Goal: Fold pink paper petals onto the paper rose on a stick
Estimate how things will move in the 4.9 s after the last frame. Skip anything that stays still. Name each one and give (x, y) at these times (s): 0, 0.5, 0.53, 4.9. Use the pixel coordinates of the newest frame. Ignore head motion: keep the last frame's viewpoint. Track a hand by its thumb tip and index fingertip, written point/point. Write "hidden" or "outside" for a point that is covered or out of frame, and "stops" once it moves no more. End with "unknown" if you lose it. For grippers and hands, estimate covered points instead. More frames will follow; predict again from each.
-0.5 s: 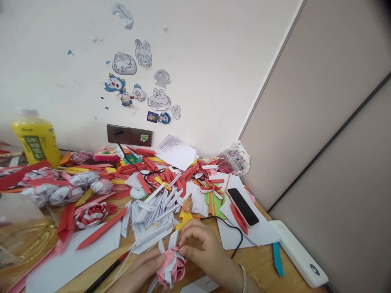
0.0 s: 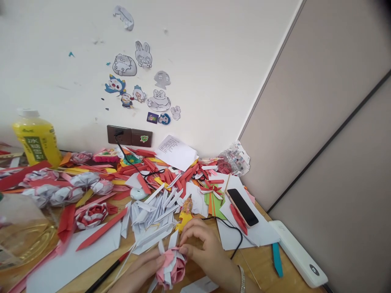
right hand: (179, 250)/(180, 249) (180, 251)/(182, 246) (180, 251)/(182, 246) (182, 242)/(180, 249)

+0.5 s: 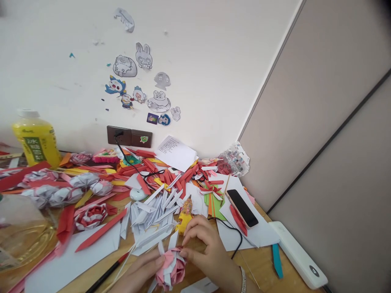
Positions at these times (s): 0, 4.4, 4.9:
right hand: (179, 252)/(182, 248) (182, 244)/(180, 250) (184, 253)/(182, 253)

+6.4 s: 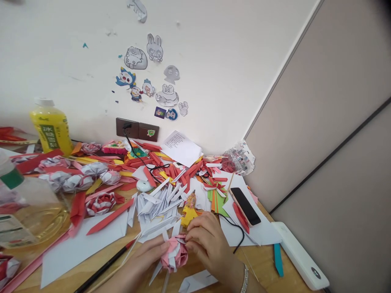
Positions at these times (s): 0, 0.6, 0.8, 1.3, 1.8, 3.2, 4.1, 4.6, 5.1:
left hand: (175, 240)/(180, 251) (174, 240)/(183, 249) (174, 239)/(183, 247) (172, 237)/(185, 238) (174, 237)/(182, 248) (174, 238)/(184, 238) (174, 238)/(183, 241) (176, 240)/(178, 253) (176, 238)/(180, 253)

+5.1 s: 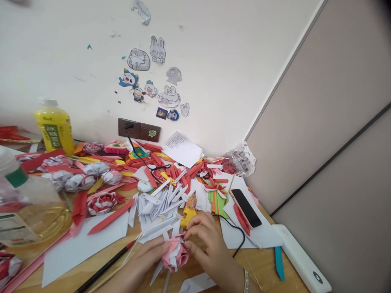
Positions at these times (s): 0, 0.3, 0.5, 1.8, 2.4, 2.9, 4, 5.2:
pink and white paper rose on a stick: (175, 254) (175, 254) (175, 253) (176, 262) (179, 249) (176, 245) (177, 254) (178, 257)
left hand: (177, 239)/(181, 255) (176, 238)/(178, 257) (176, 240)/(181, 250) (178, 250)/(180, 271) (171, 260)/(184, 244) (177, 248)/(181, 243) (182, 256)/(184, 261) (183, 263)/(187, 261)
right hand: (186, 239)/(184, 242) (187, 237)/(187, 240) (191, 237)/(187, 243) (183, 248)/(183, 244) (189, 230)/(189, 235) (192, 233)/(188, 235) (184, 248)/(179, 247) (180, 248)/(187, 248)

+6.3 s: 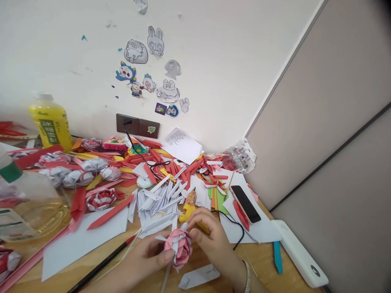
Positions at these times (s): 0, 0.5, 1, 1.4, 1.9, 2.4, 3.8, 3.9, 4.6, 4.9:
pink and white paper rose on a stick: (178, 248) (176, 230) (174, 241) (171, 237) (171, 239) (172, 242) (171, 245) stops
left hand: (176, 253)/(187, 246) (174, 242)/(174, 213) (176, 255)/(179, 225) (176, 250)/(175, 224) (176, 251)/(175, 225) (178, 255)/(178, 228) (175, 259)/(182, 230) stops
right hand: (191, 230)/(189, 231) (189, 226)/(184, 220) (185, 227)/(179, 232) (184, 244)/(173, 231) (187, 244)/(172, 240) (183, 248)/(176, 245) (180, 254)/(176, 254) stops

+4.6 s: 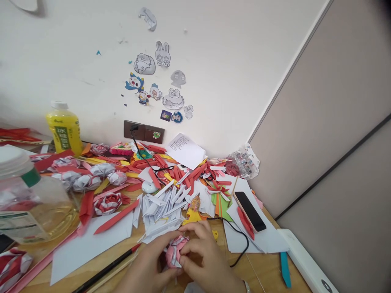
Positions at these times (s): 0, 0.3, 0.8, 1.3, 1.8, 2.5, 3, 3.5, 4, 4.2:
left hand: (177, 265)/(184, 236) (179, 263)/(184, 235) (180, 267)/(185, 236) (181, 269)/(187, 237) (180, 269)/(188, 237) (182, 270)/(188, 239) stops
right hand: (185, 259)/(177, 261) (183, 259)/(177, 261) (188, 253)/(183, 259) (186, 255)/(183, 259) (188, 247)/(186, 255) (187, 249)/(186, 255) (184, 250)/(188, 256) (187, 254)/(187, 258) (187, 259)/(186, 262) (188, 261)/(187, 266)

